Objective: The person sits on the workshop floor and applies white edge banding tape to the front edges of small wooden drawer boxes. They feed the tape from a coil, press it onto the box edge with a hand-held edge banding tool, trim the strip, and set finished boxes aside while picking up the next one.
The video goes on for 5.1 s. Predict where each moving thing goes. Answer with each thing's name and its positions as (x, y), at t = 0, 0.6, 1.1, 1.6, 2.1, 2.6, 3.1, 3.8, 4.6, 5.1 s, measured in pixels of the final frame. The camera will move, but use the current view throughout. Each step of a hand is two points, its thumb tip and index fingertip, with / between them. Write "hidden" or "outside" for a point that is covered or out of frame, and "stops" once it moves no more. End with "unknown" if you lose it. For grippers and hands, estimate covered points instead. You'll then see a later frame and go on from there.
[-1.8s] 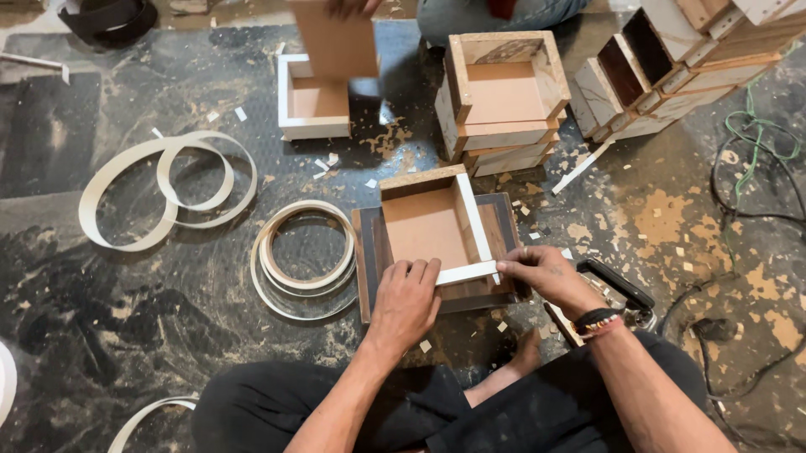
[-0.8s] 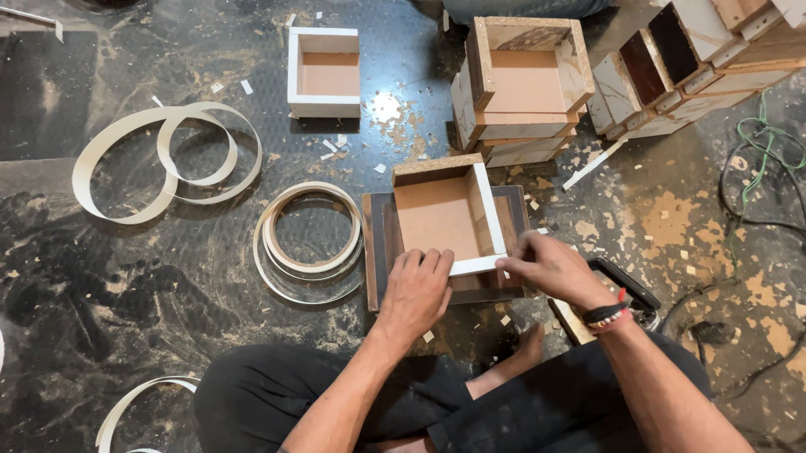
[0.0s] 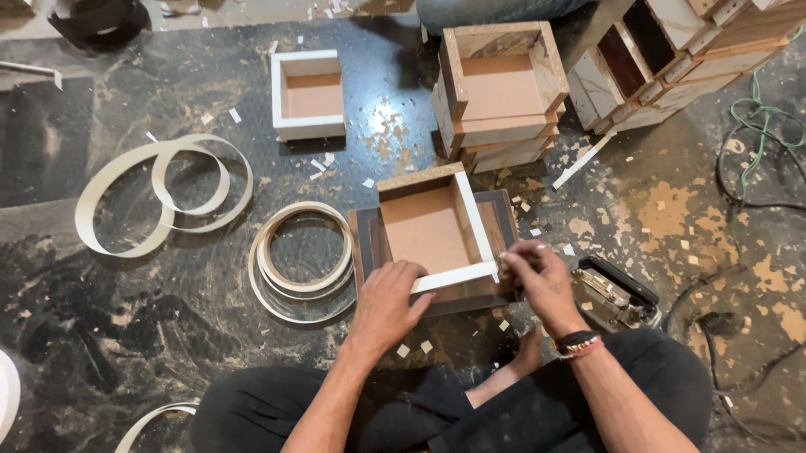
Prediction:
small wooden drawer box with white edging: (436, 229) (446, 247) (451, 232) (444, 228) (445, 229) (446, 228) (438, 226) stops
coil of white edge banding tape: (302, 259) (302, 259) (302, 259) (302, 259) (303, 251) (305, 238) (314, 244) stops
left hand: (429, 294)/(419, 278) (502, 335)/(496, 288) (440, 299)/(437, 276) (332, 277)/(333, 267) (331, 285)/(331, 277) (329, 254)/(329, 246) (449, 288)/(455, 278) (447, 290)/(445, 274) (437, 288)/(435, 275) (438, 288)/(435, 274)
right hand: (512, 257)/(509, 250) (519, 260)/(525, 237) (514, 255)/(524, 238) (500, 269)/(504, 246) (502, 272)/(506, 249) (502, 270)/(505, 247) (486, 286)/(489, 265) (482, 282)/(482, 262) (548, 246)/(546, 225) (585, 261)/(599, 254)

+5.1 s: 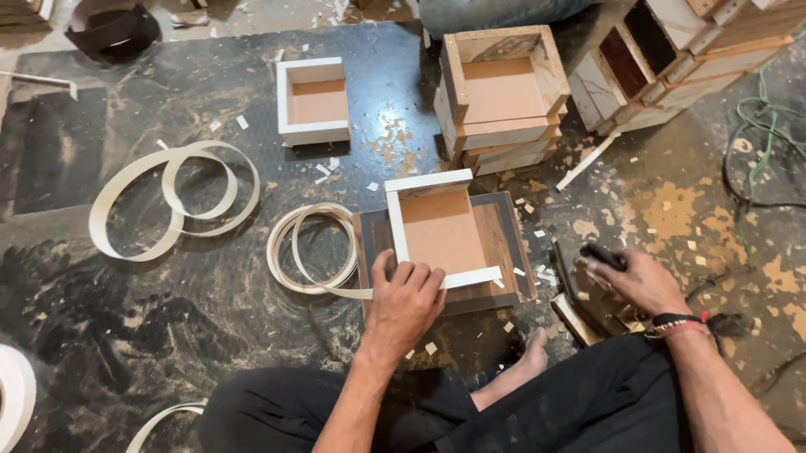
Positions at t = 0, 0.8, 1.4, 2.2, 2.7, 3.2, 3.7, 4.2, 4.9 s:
metal iron with black handle: (607, 287) (510, 272) (442, 285) (431, 295) (427, 295) (428, 294) (432, 293) stops
left hand: (440, 289)/(437, 275) (439, 291)/(435, 280) (388, 286)/(382, 288) (393, 288)/(390, 289) (395, 289)/(392, 298) (397, 284)/(396, 267) (374, 310)/(380, 296) (374, 300)/(375, 285) (374, 299)/(375, 286)
right hand: (588, 262)/(603, 255) (504, 238)/(517, 215) (435, 250)/(449, 223) (427, 265)/(436, 234) (422, 263)/(434, 235) (423, 264)/(435, 235) (424, 263)/(436, 235) (420, 263)/(434, 246) (418, 266)/(432, 254)

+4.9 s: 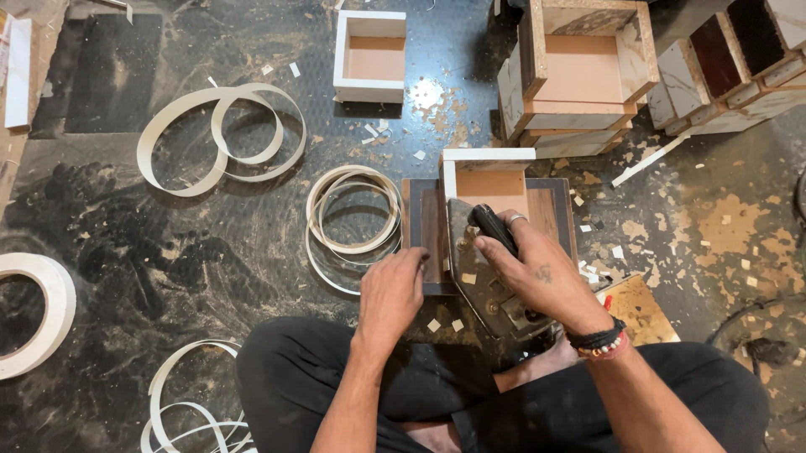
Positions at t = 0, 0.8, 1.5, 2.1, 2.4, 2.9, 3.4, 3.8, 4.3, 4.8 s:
metal iron with black handle: (497, 267) (510, 269) (645, 268) (646, 301) (649, 299) (662, 301) stops
left hand: (419, 266)/(422, 254) (421, 261)/(424, 247) (463, 270)/(460, 261) (522, 267)/(522, 254) (519, 265)/(522, 256) (477, 210)/(470, 178) (482, 221)/(488, 190) (530, 239)/(523, 198) (481, 267)/(477, 220) (487, 270)/(491, 225)
right hand: (480, 239)/(491, 230) (499, 237)/(513, 228) (643, 254)/(657, 251) (634, 285)/(643, 278) (639, 263)/(652, 251) (474, 209)/(486, 216) (530, 177)/(507, 210) (546, 180)/(530, 196) (476, 210)/(484, 195) (569, 230)/(565, 222)

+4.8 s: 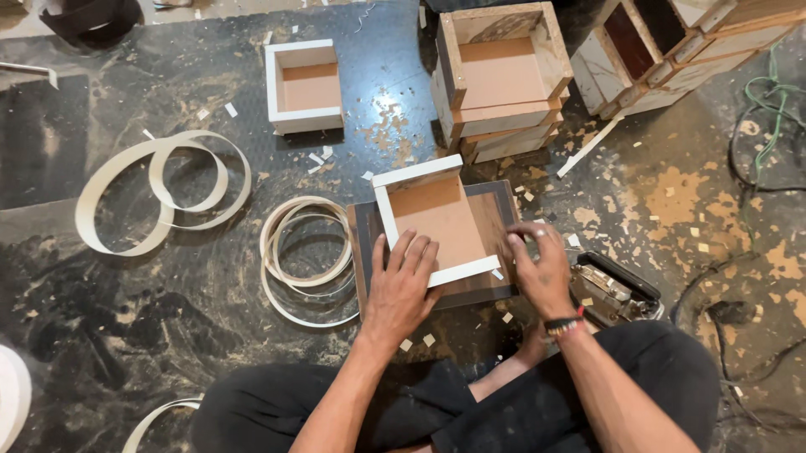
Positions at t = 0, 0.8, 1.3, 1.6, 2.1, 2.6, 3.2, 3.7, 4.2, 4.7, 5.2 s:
small wooden drawer box with white edging: (432, 221) (430, 222) (428, 223) (429, 223) (429, 222) (437, 224) (314, 70) stops
coil of white edge banding tape: (309, 255) (309, 255) (309, 255) (309, 255) (309, 255) (309, 255) (309, 255) (307, 254) (305, 250) (304, 244) (297, 244)
small wooden drawer box with raw edges: (504, 59) (504, 59) (504, 59) (504, 59) (504, 59) (504, 59) (504, 59) (504, 59) (504, 59) (504, 59) (493, 93)
left hand: (439, 285)/(434, 241) (440, 287)/(433, 257) (439, 288)/(432, 258) (440, 288)/(432, 260) (440, 287)/(433, 260) (446, 286)/(445, 265) (330, 144)/(300, 83) (348, 310)/(348, 300) (332, 298)/(335, 301) (393, 266)/(383, 242) (390, 259)/(386, 233)
right hand: (511, 232)/(508, 225) (503, 258)/(503, 265) (493, 268)/(501, 262) (498, 268)/(506, 264) (504, 257)/(501, 255) (516, 260)/(516, 257) (507, 264)/(510, 256) (511, 266)/(512, 256) (537, 258)/(528, 267) (459, 173)/(466, 140) (436, 174)/(458, 126)

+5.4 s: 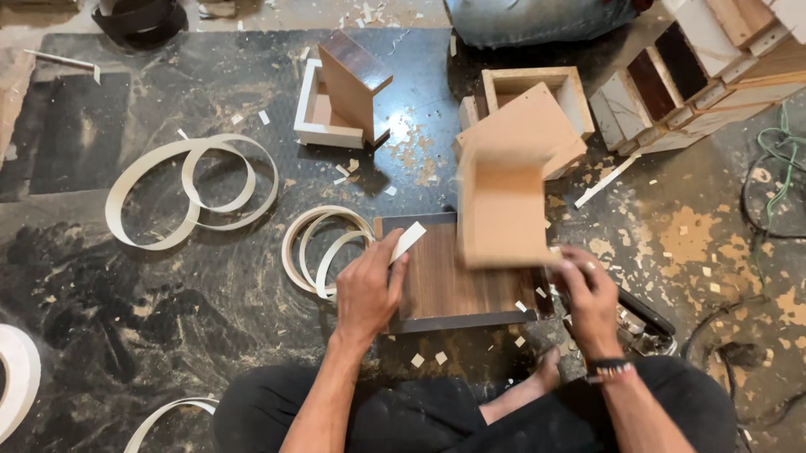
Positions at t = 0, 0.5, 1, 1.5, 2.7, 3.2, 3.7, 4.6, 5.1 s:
coil of white edge banding tape: (327, 250) (339, 255) (345, 256) (347, 253) (346, 250) (350, 249) (348, 251) (326, 254) (324, 260)
metal iron with black handle: (632, 321) (632, 321) (632, 321) (632, 321) (632, 321) (632, 321) (616, 318) (544, 279) (492, 284)
small wooden drawer box with raw edges: (506, 208) (467, 257) (460, 257) (459, 255) (462, 242) (465, 242) (465, 243) (458, 245) (454, 249)
left hand: (403, 255)/(398, 230) (440, 289)/(437, 267) (463, 310)/(464, 289) (468, 308)/(469, 286) (463, 291)/(461, 268) (462, 292)/(478, 269) (459, 293)/(479, 270) (452, 291)/(473, 273) (429, 294)/(433, 278)
right hand: (561, 255)/(555, 252) (516, 245)/(534, 216) (513, 232)/(512, 206) (523, 300)/(525, 265) (523, 284)/(525, 264) (529, 282)/(533, 256) (598, 293)/(606, 290) (535, 236)/(557, 226) (483, 247)/(499, 222)

